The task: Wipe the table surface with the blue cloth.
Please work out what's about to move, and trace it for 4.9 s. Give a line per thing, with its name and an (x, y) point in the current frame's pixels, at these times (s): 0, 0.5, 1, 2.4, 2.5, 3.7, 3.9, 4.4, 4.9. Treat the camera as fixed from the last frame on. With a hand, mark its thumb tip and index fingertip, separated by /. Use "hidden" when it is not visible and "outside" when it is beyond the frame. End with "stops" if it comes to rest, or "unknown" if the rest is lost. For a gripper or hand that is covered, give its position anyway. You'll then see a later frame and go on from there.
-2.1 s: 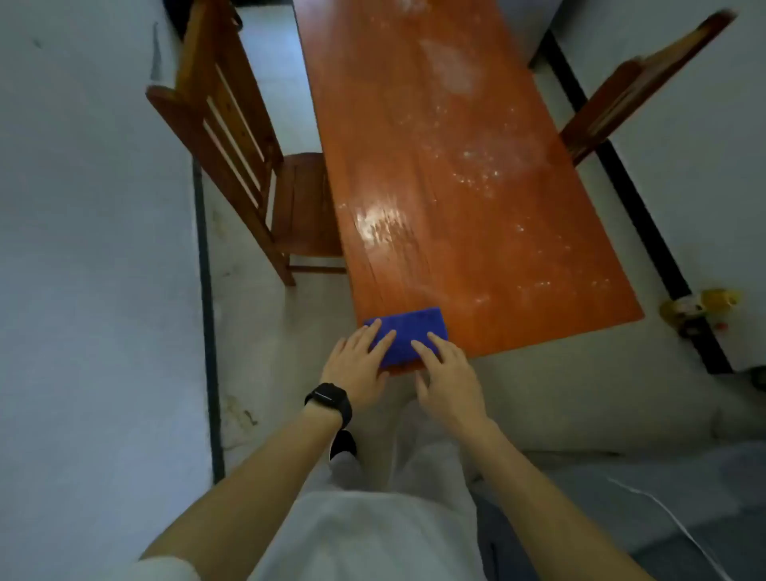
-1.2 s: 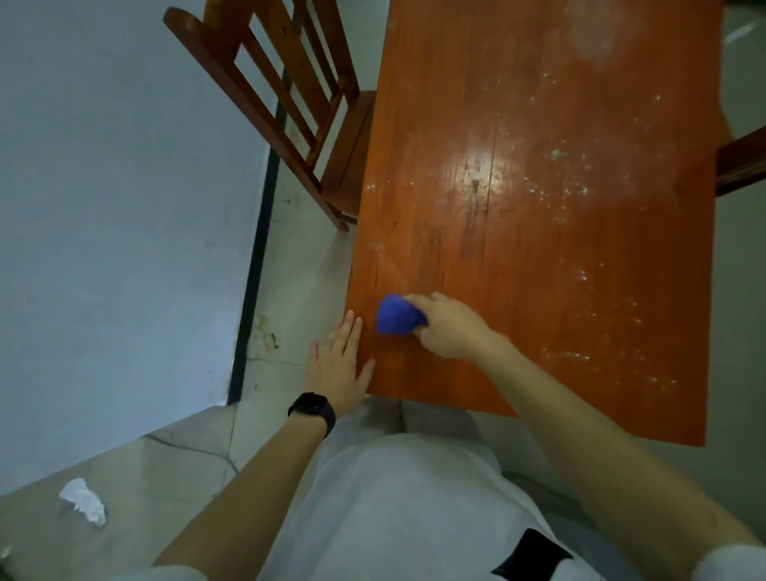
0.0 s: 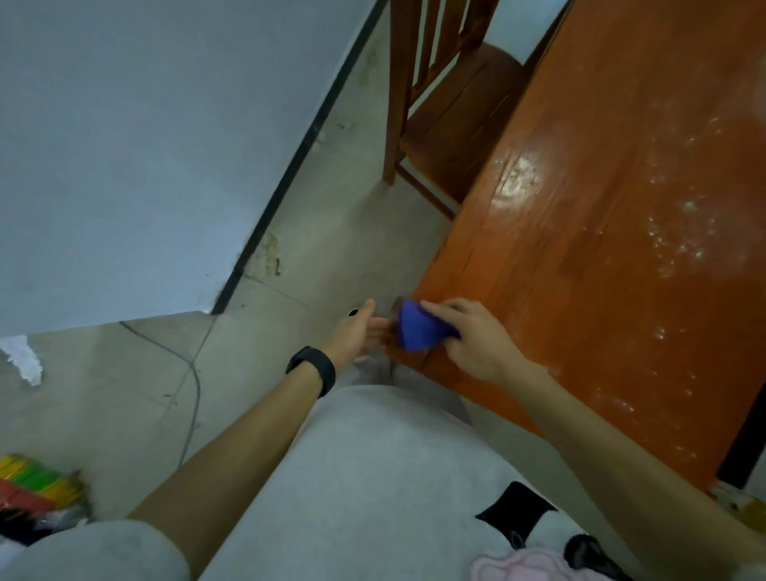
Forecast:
blue cloth: (420, 326) (456, 361) (478, 434) (628, 442) (600, 421) (586, 369) (577, 367) (601, 392) (625, 434)
left hand: (373, 300)/(397, 324) (389, 300)/(399, 321) (470, 308)/(465, 267) (498, 320)/(496, 276) (498, 320)/(497, 276) (500, 319)/(498, 273) (499, 317)/(496, 271) (525, 349)/(522, 307) (593, 409)/(605, 371)
right hand: (449, 332)/(422, 297) (484, 367)/(460, 335) (505, 442)/(475, 415) (614, 458)/(645, 438) (582, 436)/(619, 418) (568, 396)/(604, 362) (568, 405)/(587, 360) (597, 427)/(608, 384) (603, 464)/(635, 429)

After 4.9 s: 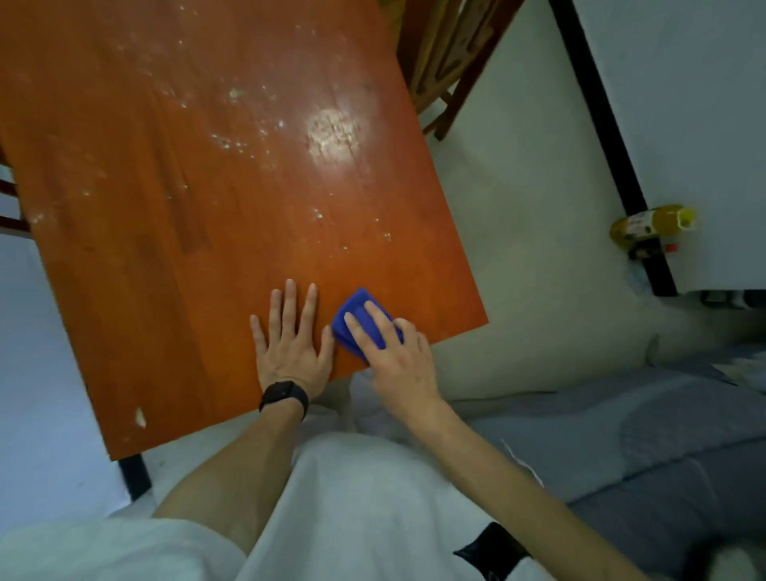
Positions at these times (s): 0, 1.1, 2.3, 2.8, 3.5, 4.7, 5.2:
blue cloth: (363, 323) (328, 259) (333, 276) (328, 278) (285, 237) (36, 304) (150, 228)
left hand: (327, 327)/(306, 288) (246, 305)/(215, 274) (244, 306)/(213, 275) (247, 309)/(215, 278) (222, 318)/(180, 287) (128, 349)/(89, 336) (128, 349)/(83, 336)
right hand: (378, 360)/(355, 315) (347, 281)/(317, 251) (353, 299)/(320, 271) (338, 314)/(317, 268) (301, 271)/(275, 224) (82, 324)/(13, 311) (164, 257)/(133, 207)

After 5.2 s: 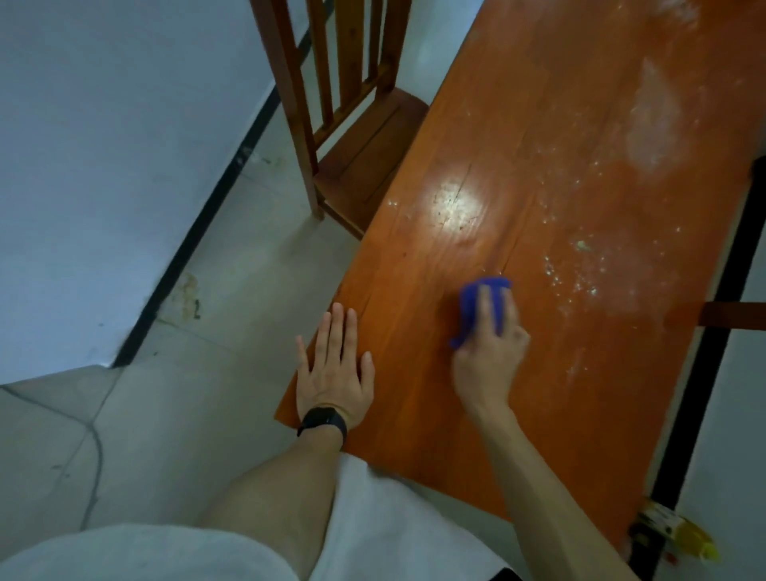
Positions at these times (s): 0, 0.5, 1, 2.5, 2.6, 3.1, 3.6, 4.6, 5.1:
blue cloth: (483, 307) (613, 364) (683, 422) (610, 330) (571, 325) (610, 358) (689, 427) (308, 434) (314, 397)
left hand: (363, 352)/(342, 313) (359, 353)/(339, 313) (540, 379)/(530, 331) (533, 372)/(522, 325) (529, 372)/(519, 325) (534, 372)/(524, 325) (536, 376)/(528, 330) (276, 431)/(297, 383) (244, 443)/(276, 393)
right hand: (470, 331)/(487, 284) (583, 381)/(616, 346) (647, 434)/(691, 408) (605, 365)/(613, 321) (566, 362)/(566, 318) (601, 389)/(615, 349) (670, 443)/(709, 423) (323, 473)/(321, 422) (335, 434)/(324, 381)

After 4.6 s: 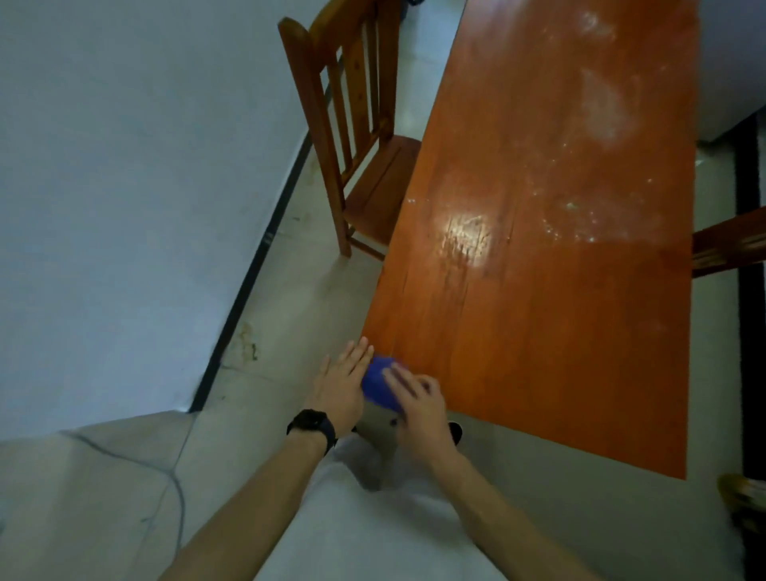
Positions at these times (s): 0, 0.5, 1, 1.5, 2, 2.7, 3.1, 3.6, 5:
blue cloth: (383, 382) (383, 350) (446, 280) (401, 201) (417, 189) (481, 236) (440, 224) (522, 242) (557, 215)
left hand: (358, 383)/(368, 341) (335, 394)/(353, 352) (388, 275)/(375, 246) (403, 252)/(393, 226) (403, 253)/(394, 225) (401, 250)/(392, 224) (402, 251)/(392, 224) (468, 243)/(454, 218) (534, 244)/(523, 221)
right hand: (402, 414)/(392, 370) (405, 377)/(388, 336) (451, 305)/(452, 260) (416, 229)/(398, 194) (419, 214)/(408, 178) (480, 257)/(479, 225) (440, 253)/(432, 217) (522, 278)/(521, 236) (548, 243)/(546, 208)

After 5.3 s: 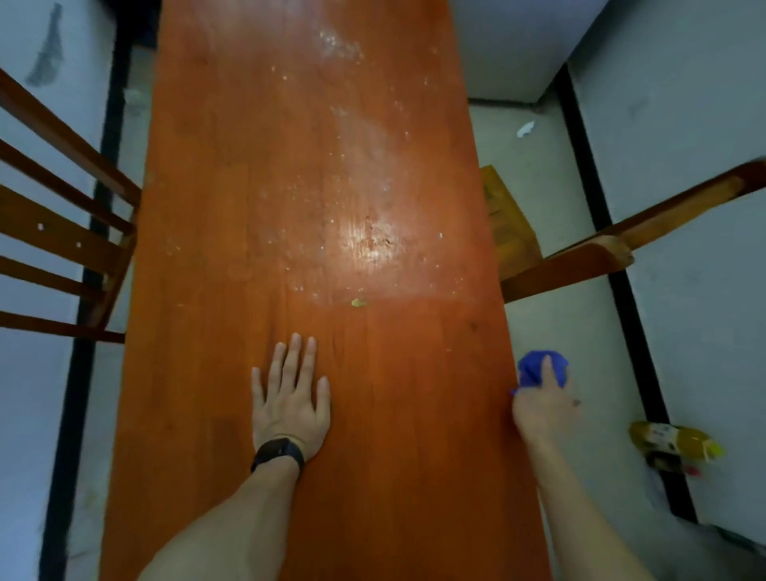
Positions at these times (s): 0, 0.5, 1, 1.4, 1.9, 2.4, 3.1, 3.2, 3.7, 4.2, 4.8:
blue cloth: (541, 371) (385, 349) (408, 419) (559, 400) (545, 381) (304, 317) (549, 385) (534, 404) (336, 551) outside outside
left hand: (322, 377)/(305, 340) (319, 378)/(304, 340) (354, 402)/(340, 362) (324, 379)/(307, 341) (326, 379)/(311, 341) (263, 359)/(236, 326) (259, 359)/(231, 324) (260, 357)/(230, 322) (254, 411)/(244, 366) outside/(181, 563) outside
right hand: (529, 388)/(554, 357) (392, 388)/(378, 344) (412, 471)/(399, 416) (558, 420)/(566, 385) (535, 401)/(556, 365) (316, 353)/(296, 313) (534, 391)/(527, 389) (526, 428)/(538, 410) outside/(332, 545) outside outside

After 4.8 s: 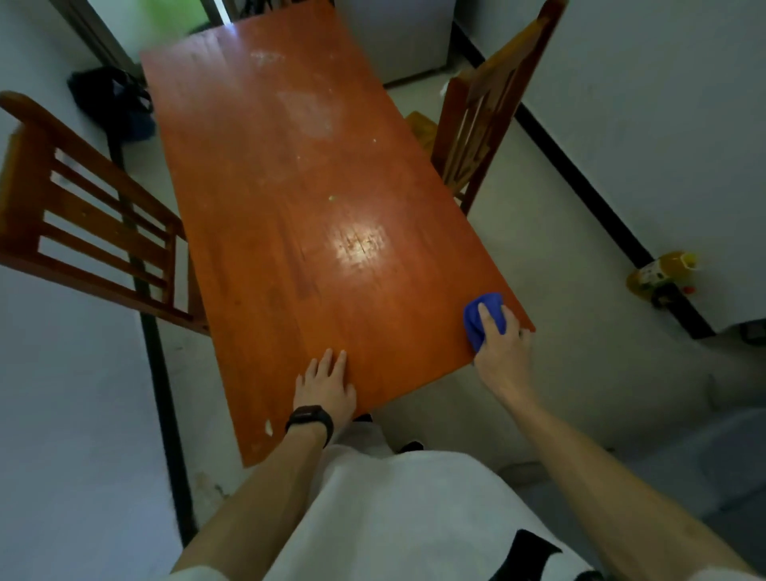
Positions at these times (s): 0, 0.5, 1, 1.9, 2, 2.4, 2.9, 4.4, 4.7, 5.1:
blue cloth: (485, 320) (451, 267) (399, 197) outside outside outside outside outside outside (133, 51)
left hand: (354, 378)/(341, 345) (392, 280)/(373, 258) (404, 245)/(384, 230) outside outside outside outside outside outside/(225, 17) (219, 11)/(223, 21)
right hand: (488, 346)/(486, 308) (469, 291)/(442, 265) (422, 216)/(392, 198) outside outside outside outside outside outside (130, 43)/(115, 55)

